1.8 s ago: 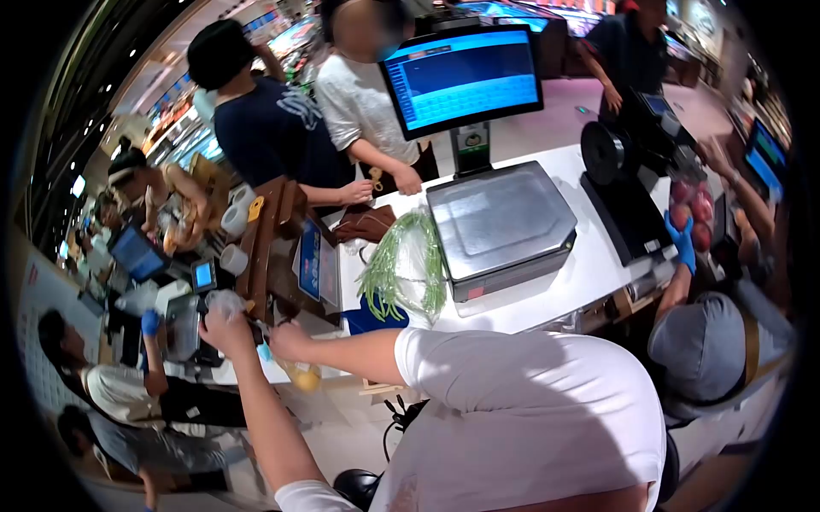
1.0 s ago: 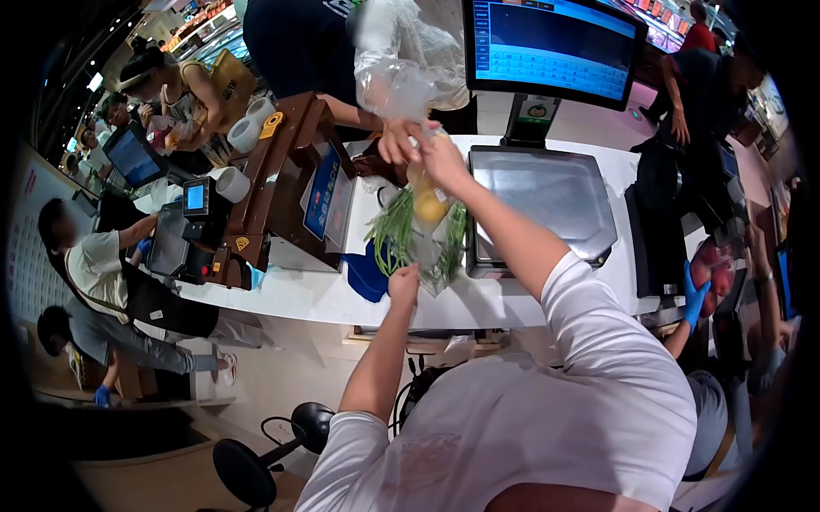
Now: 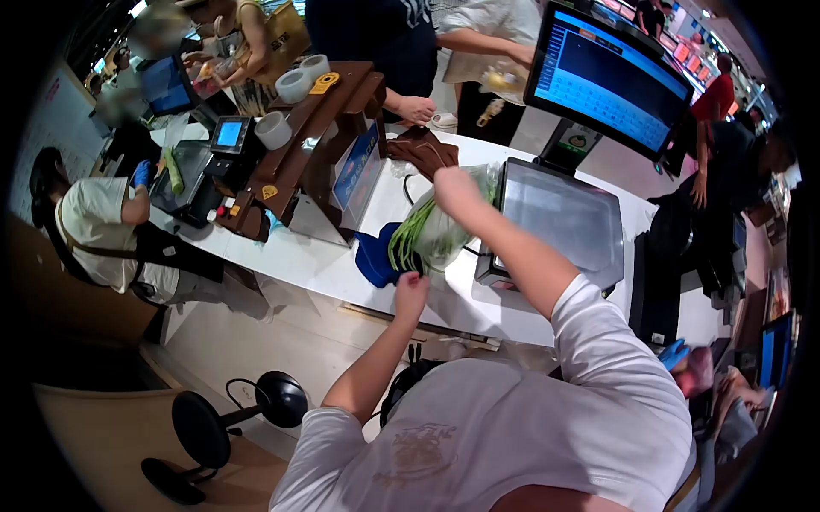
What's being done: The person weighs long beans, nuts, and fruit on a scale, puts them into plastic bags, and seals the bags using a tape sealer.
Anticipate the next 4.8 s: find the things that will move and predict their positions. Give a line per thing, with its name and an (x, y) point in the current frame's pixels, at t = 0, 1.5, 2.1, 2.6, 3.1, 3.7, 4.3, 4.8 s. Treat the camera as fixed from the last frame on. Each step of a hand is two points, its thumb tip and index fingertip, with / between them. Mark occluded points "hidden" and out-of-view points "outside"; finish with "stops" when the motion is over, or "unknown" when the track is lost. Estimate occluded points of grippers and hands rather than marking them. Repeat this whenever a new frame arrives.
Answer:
clear bag of green long beans: (443, 224) (587, 251) (589, 241) (589, 241) (589, 241) (607, 248) (605, 263) (590, 286)
left hand: (429, 279)/(415, 272) (503, 243)/(482, 214) (533, 260)/(517, 233) (527, 262)/(516, 242) (540, 280)/(529, 260) (611, 248)/(583, 205) (577, 182)/(583, 207) (595, 184)/(585, 219)
right hand: (443, 187)/(444, 188) (632, 196)/(645, 184) (597, 92)/(594, 80) (634, 215)/(620, 161) (599, 225)/(598, 180) (611, 198)/(613, 201) (685, 257)/(689, 245) (604, 303)/(608, 300)

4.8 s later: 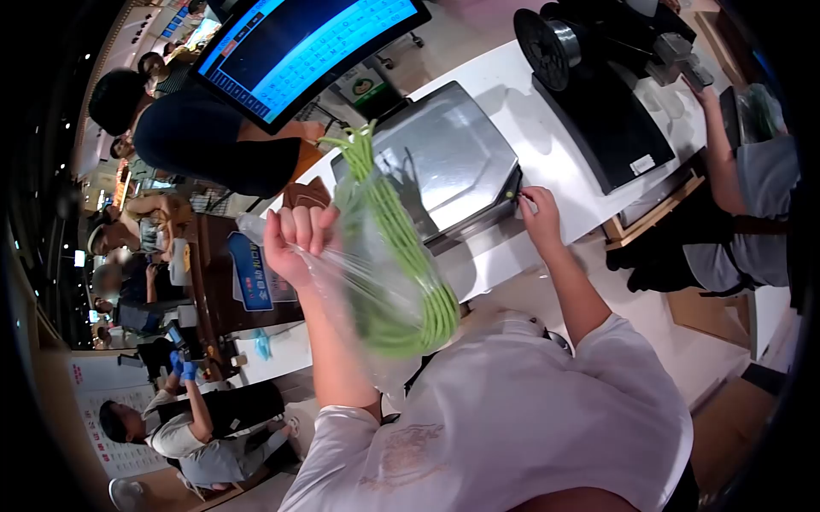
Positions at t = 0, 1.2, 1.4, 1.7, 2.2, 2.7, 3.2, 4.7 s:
clear bag of green long beans: (388, 262) (352, 313) (357, 337) (346, 374) (296, 399) (264, 394) (265, 382) (262, 228)
white price label: hidden (412, 338) (412, 318) (354, 370) (287, 417) hidden hidden hidden
left hand: (267, 209)/(287, 245) (202, 439)/(286, 454) (200, 379)/(263, 416) (251, 347)/(255, 351) (230, 380)/(243, 394) (198, 356)/(206, 365) (198, 353)/(207, 363) (195, 175)/(204, 184)
right hand: (522, 199)/(524, 191) (387, 305)/(402, 217) (372, 224)/(323, 247) (262, 309)/(256, 339) (262, 399)/(267, 396) (233, 360)/(243, 353) (236, 353)/(240, 345) (518, 214)/(516, 211)

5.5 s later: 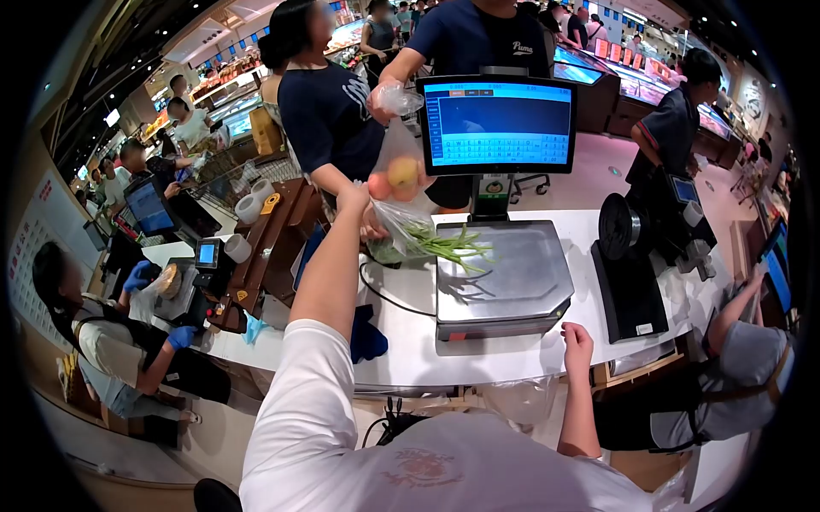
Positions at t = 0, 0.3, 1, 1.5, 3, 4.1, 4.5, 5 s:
clear bag of red-orange fruit: (397, 173) (397, 173) (403, 219) (491, 248) (516, 262) (516, 262) (516, 262) (520, 269)
left hand: (366, 182)/(356, 194) (359, 189)/(364, 211) (387, 339)/(391, 343) (413, 340)/(418, 342) (463, 148)/(467, 132) (501, 170)/(487, 152) (552, 223)/(527, 192) (569, 240)/(556, 229)
right hand: (569, 326)/(563, 325) (553, 306)/(548, 306) (389, 178)/(400, 177) (494, 206)/(492, 215) (569, 261)/(579, 236) (594, 259)/(596, 252) (597, 288)/(597, 284) (577, 325)/(581, 318)

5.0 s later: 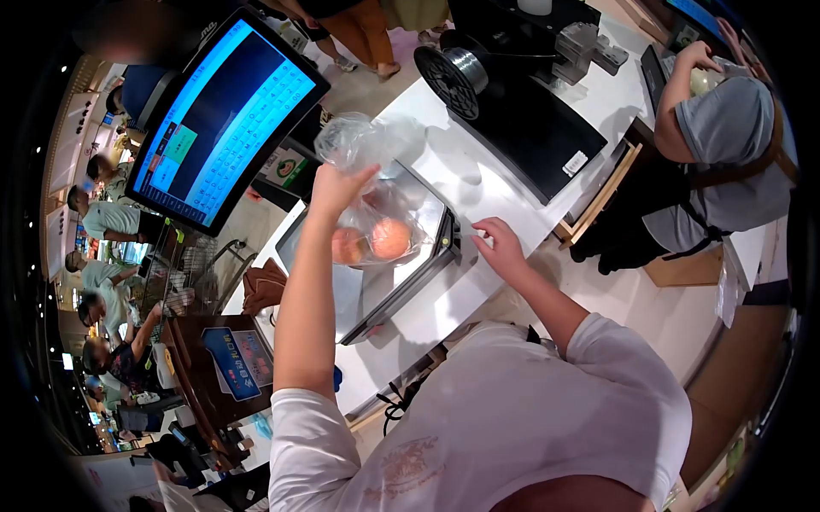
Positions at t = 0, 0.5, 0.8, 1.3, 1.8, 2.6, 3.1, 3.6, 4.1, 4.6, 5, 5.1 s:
clear bag of red-orange fruit: (369, 227) (353, 233) (336, 268) (352, 297) (320, 341) (335, 429) (325, 456) (295, 475) (290, 455) (268, 450) (262, 447) (263, 444)
white price label: hidden hidden (467, 238) (351, 323) (345, 347) (331, 431) (318, 467) (291, 491) (285, 469) hidden hidden hidden
left hand: (376, 172)/(359, 166) (265, 198)/(288, 192) (187, 270)/(233, 243) (187, 381)/(244, 343) (222, 495)/(170, 379) (236, 415)/(219, 399) (281, 481)/(267, 473) (249, 475)/(246, 467) (258, 476)/(250, 470) (217, 457)/(220, 462) stops
right hand: (476, 238)/(476, 227) (460, 236)/(460, 231) (477, 227)/(477, 224) (367, 311)/(373, 292) (344, 373)/(318, 294) (254, 436)/(271, 446) (280, 468)/(279, 459) (268, 475)/(271, 475) (262, 462)/(264, 458) (246, 455)/(248, 448) (246, 445)/(243, 439) (247, 443)/(242, 437)

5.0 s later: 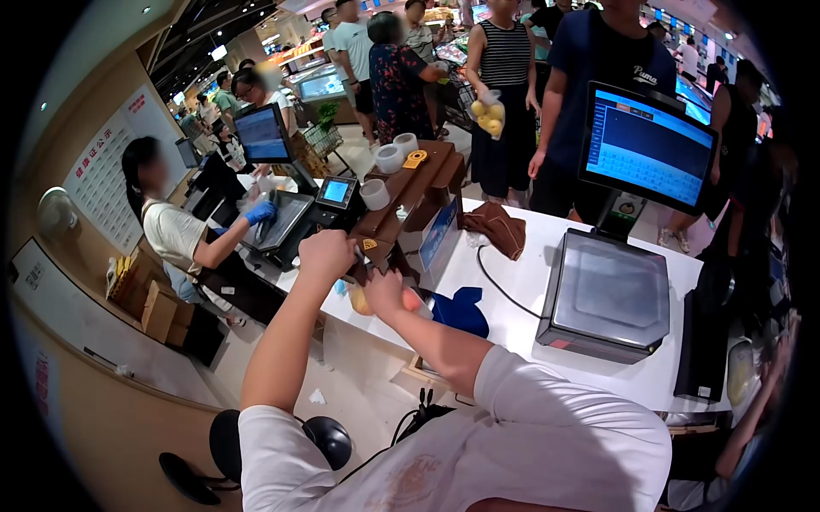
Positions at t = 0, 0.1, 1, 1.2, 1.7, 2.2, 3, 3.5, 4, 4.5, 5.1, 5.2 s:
clear bag of red-orange fruit: (383, 300) (386, 299) (461, 305) (515, 268) (516, 254) (553, 181) hidden hidden hidden hidden hidden hidden
clear bag of large yellow fruit: (488, 116) (488, 116) (488, 116) (488, 116) (488, 116) (497, 167) (549, 219) (634, 278) (636, 292) (623, 292) (629, 293) (618, 297)
left hand: (352, 242)/(340, 249) (352, 243)/(340, 249) (461, 246)/(450, 255) (507, 227)/(499, 236) (525, 220)/(523, 226) (523, 248)/(518, 249) (516, 242)/(542, 241) (619, 285)/(604, 262) (615, 273)/(601, 257) (629, 163)/(630, 142) (672, 305)/(672, 286) (662, 287)/(660, 280)
right hand: (364, 279)/(367, 271) (364, 278)/(364, 269) (470, 270)/(462, 262) (510, 253)/(505, 249) (517, 169)/(525, 159) (481, 162)/(496, 164) (584, 198)/(579, 195) (659, 273)/(656, 272) (660, 300)/(674, 287) (676, 323)/(683, 311) (683, 282)/(685, 265) (690, 295)/(695, 276)

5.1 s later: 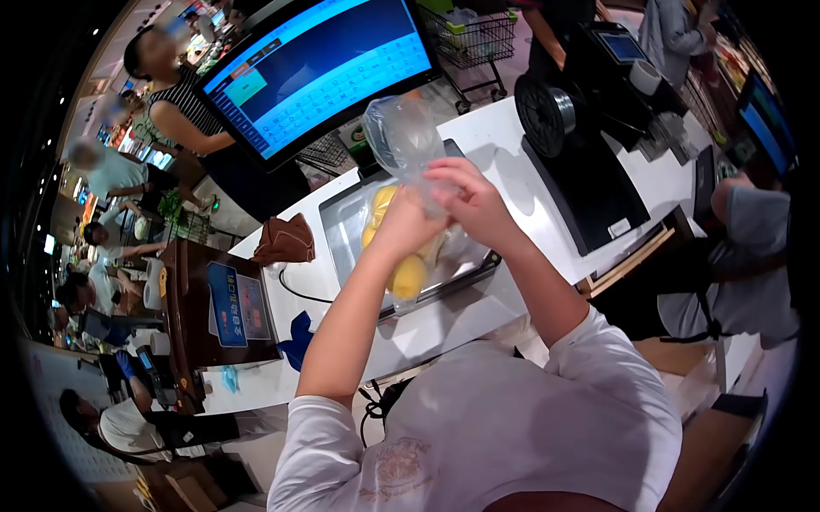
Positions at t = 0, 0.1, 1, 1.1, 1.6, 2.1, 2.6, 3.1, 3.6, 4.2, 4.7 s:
clear bag of large yellow fruit: (401, 239) (406, 239) (377, 275) (373, 281) (399, 306) (397, 334) (329, 425) (271, 413) (239, 388) (245, 384) (259, 397)
white price label: hidden hidden hidden (510, 267) (450, 326) (449, 365) (337, 454) (267, 453) hidden hidden hidden
left hand: (455, 224)/(446, 194) (435, 203)/(431, 193) (267, 235)/(311, 247) (256, 248)/(303, 260) (262, 299)/(319, 321) (252, 377)/(317, 370) (274, 422)/(269, 406) (201, 422)/(198, 426) (177, 392)/(174, 390) (177, 389)/(174, 390) (196, 396)/(184, 390)
right hand: (439, 197)/(429, 171) (456, 211)/(444, 182) (509, 256)/(510, 252) (523, 253)/(523, 251) (470, 317)/(490, 299) (415, 380)/(426, 326) (296, 432)/(272, 417) (235, 433)/(236, 426) (209, 392)/(215, 391) (210, 392)/(211, 386) (227, 396)/(233, 396)

